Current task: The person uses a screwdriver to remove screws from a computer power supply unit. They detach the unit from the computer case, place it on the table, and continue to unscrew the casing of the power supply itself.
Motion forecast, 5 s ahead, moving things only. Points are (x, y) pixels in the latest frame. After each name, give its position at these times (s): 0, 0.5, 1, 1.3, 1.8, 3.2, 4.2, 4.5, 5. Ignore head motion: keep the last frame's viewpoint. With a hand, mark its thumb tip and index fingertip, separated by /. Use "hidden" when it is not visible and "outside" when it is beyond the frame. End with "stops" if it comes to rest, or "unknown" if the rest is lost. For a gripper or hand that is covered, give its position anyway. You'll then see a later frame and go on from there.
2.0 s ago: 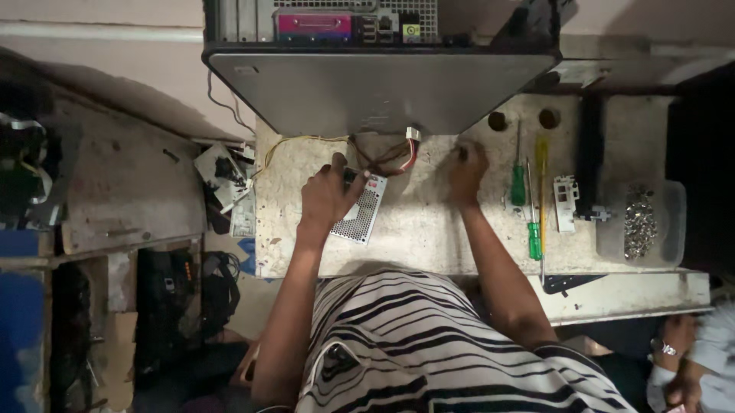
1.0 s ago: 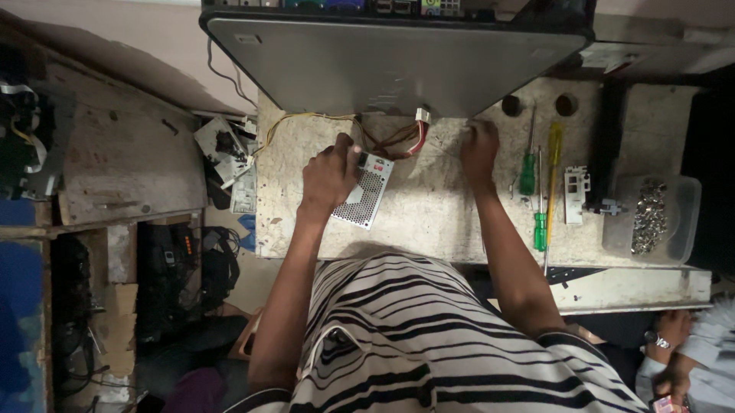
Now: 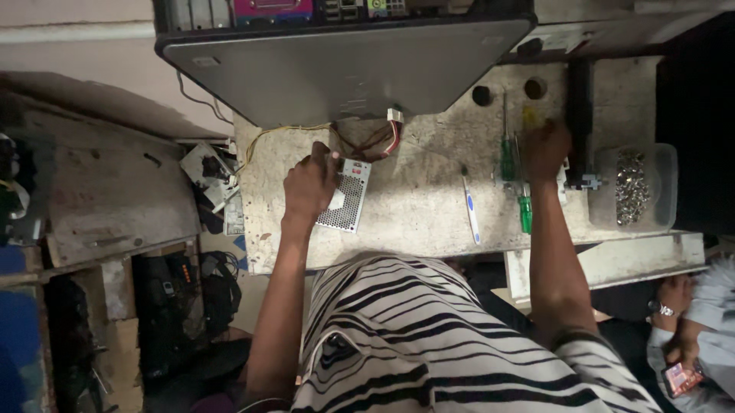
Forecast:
grey metal power supply unit: (343, 195) (343, 195) (343, 195) (343, 195) (343, 195) (343, 195) (343, 195) (343, 195) (354, 212)
long yellow screwdriver: (535, 155) (552, 153) (541, 145) (473, 161) (398, 163) (369, 167) (266, 179) (277, 149) (401, 166)
left hand: (336, 155)/(325, 155) (336, 157)/(327, 155) (339, 156)/(329, 151) (344, 158)/(332, 150) (336, 151)/(326, 146) (330, 151)/(321, 145) (334, 157)/(324, 150) (337, 155)/(328, 151) (335, 169)/(335, 175)
right hand: (534, 122)/(546, 113) (568, 85)/(565, 88) (725, 65)/(647, 85) (657, 112)/(540, 114) (545, 104)/(467, 128) (529, 110)/(452, 131) (319, 136)/(330, 152) (316, 61)/(312, 74) (300, 121)/(319, 144)

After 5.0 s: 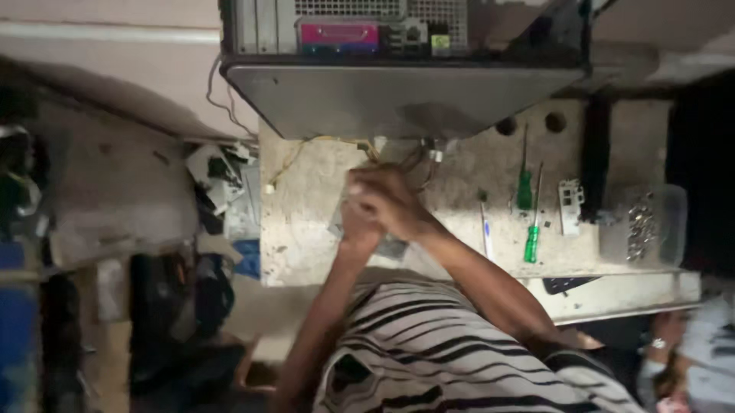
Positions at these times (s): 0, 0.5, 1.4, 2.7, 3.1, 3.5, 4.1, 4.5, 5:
grey metal power supply unit: (377, 226) (391, 230) (371, 224) (384, 238) (393, 254) stops
long yellow screwdriver: (498, 215) (625, 263) (631, 248) (563, 248) stops
large dark green screwdriver: (525, 176) (525, 176) (525, 176) (541, 179) (482, 224) (453, 239) (444, 234) (438, 230) (443, 237)
left hand: (360, 180)/(360, 187) (385, 199)/(381, 177) (340, 167)/(337, 171) (348, 175)/(343, 175) (357, 175)/(346, 175) (362, 173)/(351, 176) (366, 176)/(355, 179) stops
right hand: (354, 139)/(367, 163) (702, 195)/(642, 210) (655, 272)/(662, 269) (543, 172)/(547, 173) (489, 205)/(511, 189) (486, 183)/(478, 191) (461, 186)/(457, 192) (443, 185)/(438, 193) (458, 189)/(450, 197)

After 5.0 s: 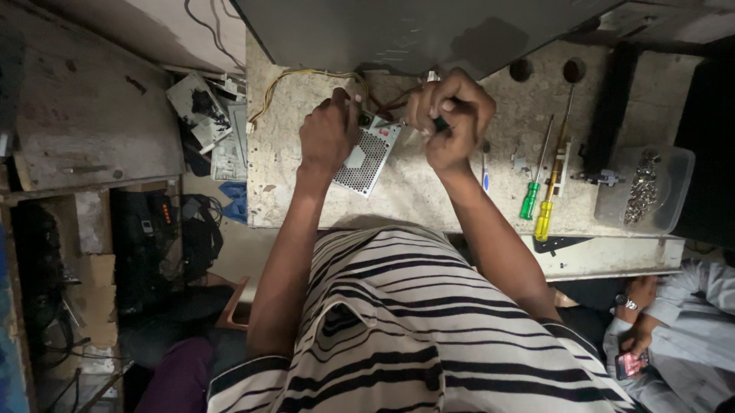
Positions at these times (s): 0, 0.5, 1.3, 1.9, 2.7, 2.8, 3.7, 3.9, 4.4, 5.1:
large dark green screwdriver: (417, 122) (413, 117) (391, 115) (411, 118) (396, 121) (389, 128) (396, 108) (394, 118) (383, 111) (374, 99)
left hand: (355, 99)/(344, 104) (359, 107)/(345, 105) (361, 115)/(350, 103) (365, 105)/(351, 106) (373, 110)/(357, 104) (372, 115)/(356, 107) (370, 106)/(355, 103) (370, 108)/(353, 99) (364, 107)/(348, 102) (355, 107)/(340, 99)
right hand: (449, 102)/(440, 114) (432, 88)/(424, 103) (390, 104)/(390, 126) (428, 104)/(424, 116) (405, 102)/(402, 125) (392, 118)/(397, 140) (389, 114)/(401, 89) (380, 131)/(408, 94) (376, 131)/(386, 74) (370, 123)/(386, 81)

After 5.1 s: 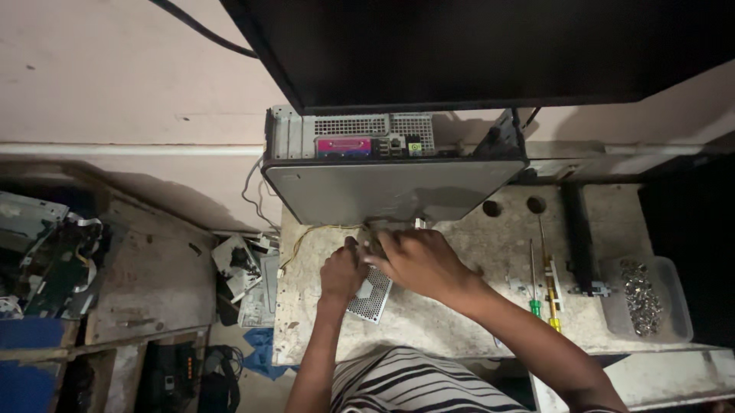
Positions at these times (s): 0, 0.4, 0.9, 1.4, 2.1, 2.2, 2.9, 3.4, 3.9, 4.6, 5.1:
left hand: (365, 254)/(353, 249) (364, 251)/(353, 247) (364, 248)/(352, 246) (364, 245)/(351, 246) (364, 243)/(352, 245) (364, 243)/(352, 244) (364, 241)/(352, 245) (365, 244)/(355, 238) (366, 250)/(359, 239) (370, 264)/(372, 245) (376, 275)/(379, 253)
right hand: (375, 265)/(385, 235) (375, 271)/(383, 232) (380, 261)/(384, 229) (375, 263)/(390, 234) (389, 264)/(385, 237) (383, 264)/(385, 238) (376, 257)/(383, 229) (379, 255)/(385, 234) (381, 253)/(381, 228) (390, 256)/(383, 229) (387, 257)/(388, 230)

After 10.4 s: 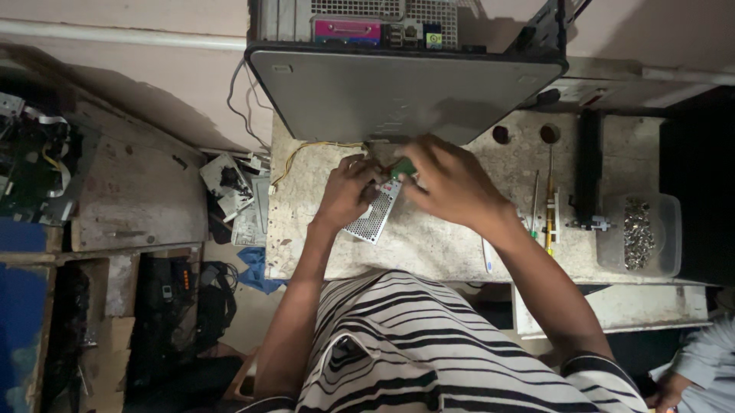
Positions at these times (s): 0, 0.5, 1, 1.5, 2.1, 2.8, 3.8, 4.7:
grey metal power supply unit: (370, 209) (370, 209) (370, 209) (370, 209) (370, 209) (367, 213) (363, 214) (375, 233)
large dark green screwdriver: (400, 170) (449, 194) (407, 219) (477, 205) (516, 200) (526, 200) stops
left hand: (374, 193)/(382, 177) (366, 183)/(368, 172) (368, 192)/(366, 181) (377, 197)/(370, 187) (373, 197)/(367, 181) (348, 171)/(353, 162) (317, 234)/(355, 239) (350, 245)/(355, 239)
right hand: (404, 179)/(406, 155) (417, 168)/(418, 166) (376, 190)/(377, 181) (456, 176)/(455, 172) (513, 172)/(512, 161) (374, 262)/(400, 191) (377, 252)/(393, 190) (381, 281)/(423, 230)

